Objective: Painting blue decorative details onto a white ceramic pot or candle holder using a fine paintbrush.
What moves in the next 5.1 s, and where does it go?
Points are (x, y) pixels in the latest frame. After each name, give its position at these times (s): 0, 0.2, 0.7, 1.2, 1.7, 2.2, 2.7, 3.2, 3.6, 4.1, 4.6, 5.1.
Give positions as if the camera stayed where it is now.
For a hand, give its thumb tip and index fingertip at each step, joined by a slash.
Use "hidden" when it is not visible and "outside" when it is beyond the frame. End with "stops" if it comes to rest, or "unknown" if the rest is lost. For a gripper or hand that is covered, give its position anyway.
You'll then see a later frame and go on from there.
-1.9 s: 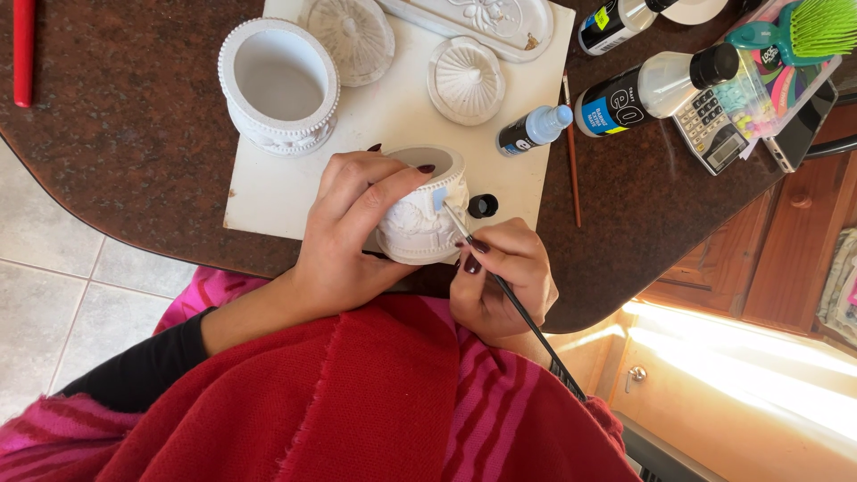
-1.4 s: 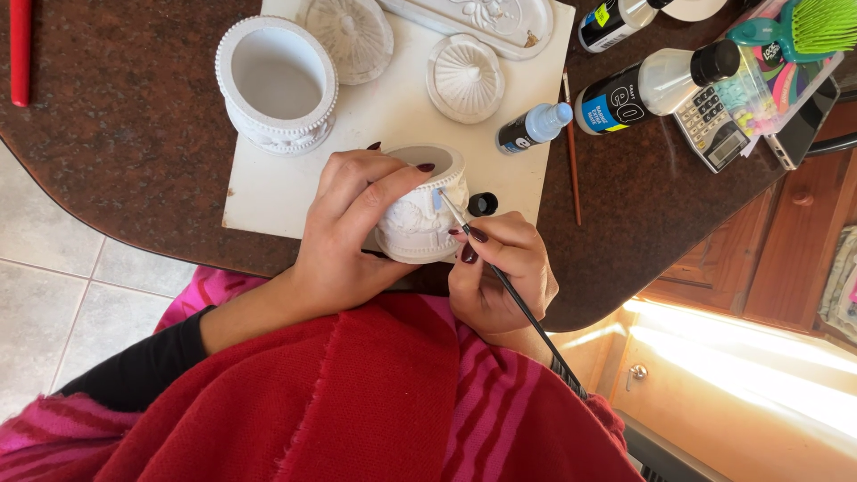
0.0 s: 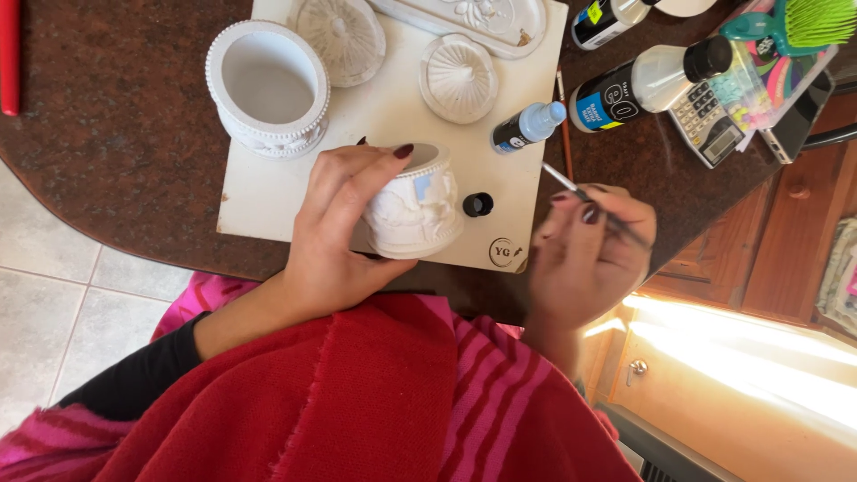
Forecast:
fine black-handled paintbrush: (611, 220) (617, 210) (552, 203) (550, 199) (550, 284) (535, 280) (533, 277) (525, 281) (528, 281) (527, 289) (523, 299) (511, 294)
left hand: (416, 248)/(404, 166) (425, 242)/(410, 172) (430, 243)/(413, 184) stops
right hand: (581, 210)/(587, 204) (561, 203)/(560, 203) (496, 196)/(504, 196) (497, 195)/(504, 195) (507, 239)/(505, 230) (488, 234)/(484, 228) (490, 233)/(486, 228) (485, 237)/(482, 232) (487, 239)/(484, 234) (481, 245)/(479, 238) (472, 251)/(471, 241) (469, 252)/(468, 243)

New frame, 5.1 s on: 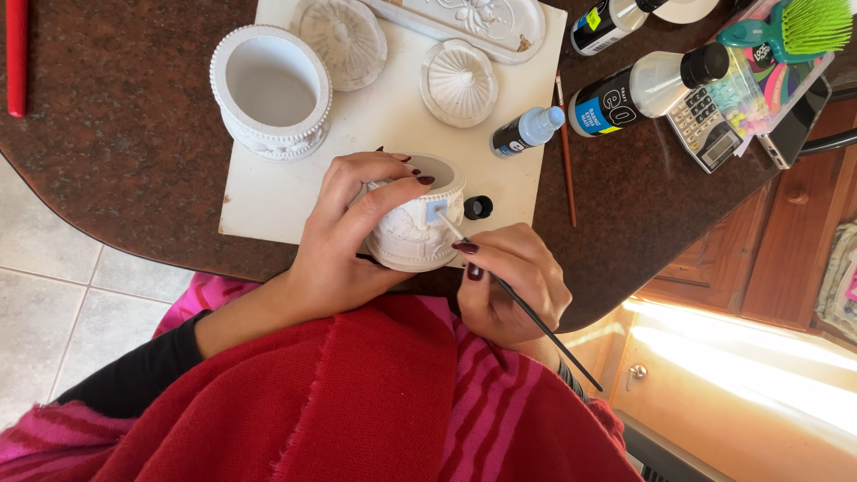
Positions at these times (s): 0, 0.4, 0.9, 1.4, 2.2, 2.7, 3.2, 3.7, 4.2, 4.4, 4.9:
white embossed ceramic pot with blue patch: (416, 214) (419, 215) (410, 238) (415, 237) (430, 220) (430, 223) (426, 218) stops
fine black-handled paintbrush: (520, 300) (529, 304) (573, 244) (558, 232) (547, 216) (546, 217) (595, 239) (571, 243) (565, 249) (564, 253) (557, 253)
left hand: (435, 251)/(425, 186) (435, 252)/(428, 186) (411, 266)/(420, 205) (417, 265)/(417, 197) (435, 255)/(430, 190) (436, 256)/(431, 192) (433, 255)/(430, 186) stops
right hand: (478, 257)/(478, 247) (483, 259)/(483, 249) (562, 232)/(565, 222) (551, 227)/(551, 222) (513, 211)/(516, 208) (516, 212)/(517, 209) (544, 234)/(547, 223) (513, 233)/(517, 222) (512, 240)/(517, 227) (515, 243)/(519, 229) (506, 240)/(511, 230)

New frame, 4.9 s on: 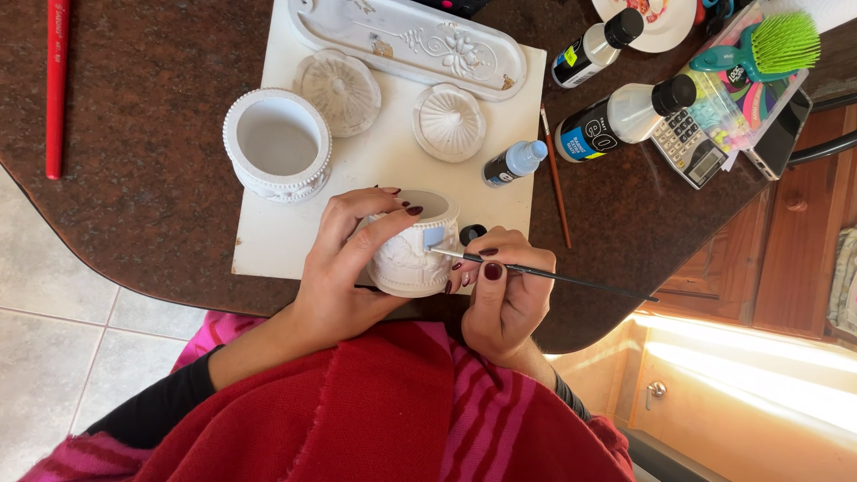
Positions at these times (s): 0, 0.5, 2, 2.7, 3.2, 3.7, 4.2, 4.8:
fine black-handled paintbrush: (542, 273) (542, 277) (547, 277) (558, 275) (542, 292) (523, 316) (509, 316) (510, 316)
left hand: (424, 282)/(413, 219) (425, 281)/(412, 219) (424, 278)/(412, 218) (426, 277)/(413, 215) (417, 302)/(428, 204) stops
right hand: (494, 264)/(498, 254) (492, 265)/(496, 255) (496, 264)/(500, 254) (509, 262)/(516, 251) (493, 271)/(502, 261) (464, 280)/(484, 276) (456, 275)/(470, 273) (457, 276)/(470, 275)

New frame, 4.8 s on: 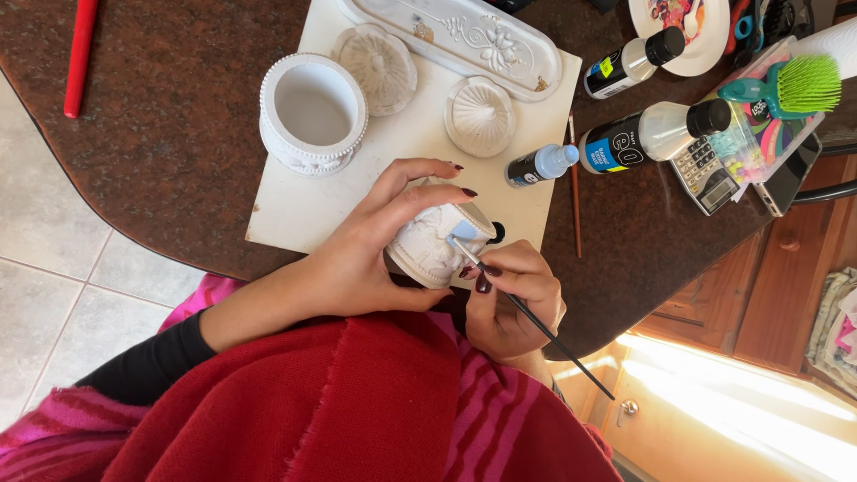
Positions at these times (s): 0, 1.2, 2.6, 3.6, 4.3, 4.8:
fine black-handled paintbrush: (532, 317) (538, 322) (542, 327) (531, 329) (572, 334) (574, 251)
left hand: (439, 292)/(468, 200) (440, 292)/(465, 198) (437, 294)/(464, 197) (436, 294)/(462, 198) (437, 292)/(464, 191) (435, 275)/(453, 166)
right hand: (481, 272)/(496, 272) (480, 273)/(499, 274) (485, 278)/(505, 281) (486, 277)/(503, 282) (529, 282)/(559, 290) (529, 238)/(528, 233)

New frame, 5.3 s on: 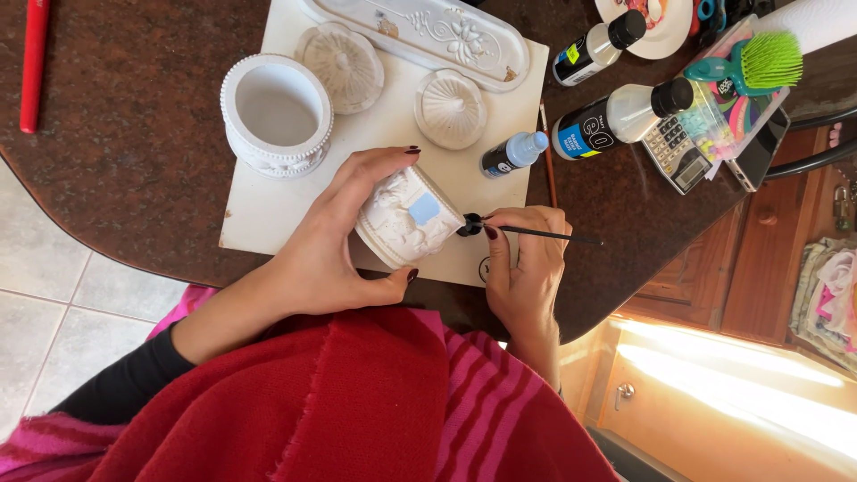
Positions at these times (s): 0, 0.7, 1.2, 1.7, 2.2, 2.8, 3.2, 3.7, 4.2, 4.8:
fine black-handled paintbrush: (538, 233) (547, 249) (538, 246) (534, 246) (539, 247) (540, 250) (541, 253) (544, 256) (541, 263) (536, 281)
right hand: (492, 226)/(492, 219) (481, 239)/(490, 230) (475, 239)/(485, 227) (473, 237)/(482, 223) (475, 240)/(487, 226) (475, 241)/(486, 227) (475, 242)/(486, 229) (477, 244)/(488, 232) (478, 245)/(487, 233) (467, 252)/(479, 240)

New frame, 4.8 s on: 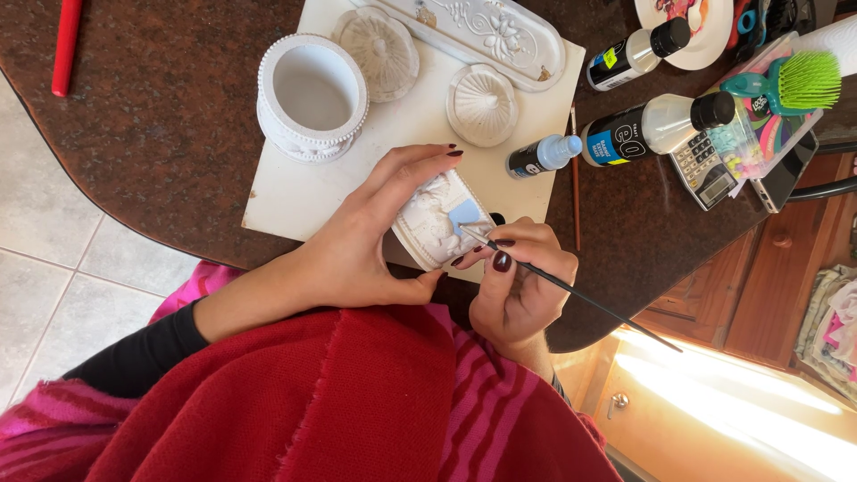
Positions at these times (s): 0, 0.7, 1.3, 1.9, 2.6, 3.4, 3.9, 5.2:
fine black-handled paintbrush: (570, 289) (570, 291) (589, 278) (575, 296) (572, 294) (581, 277) (576, 284) (574, 305)

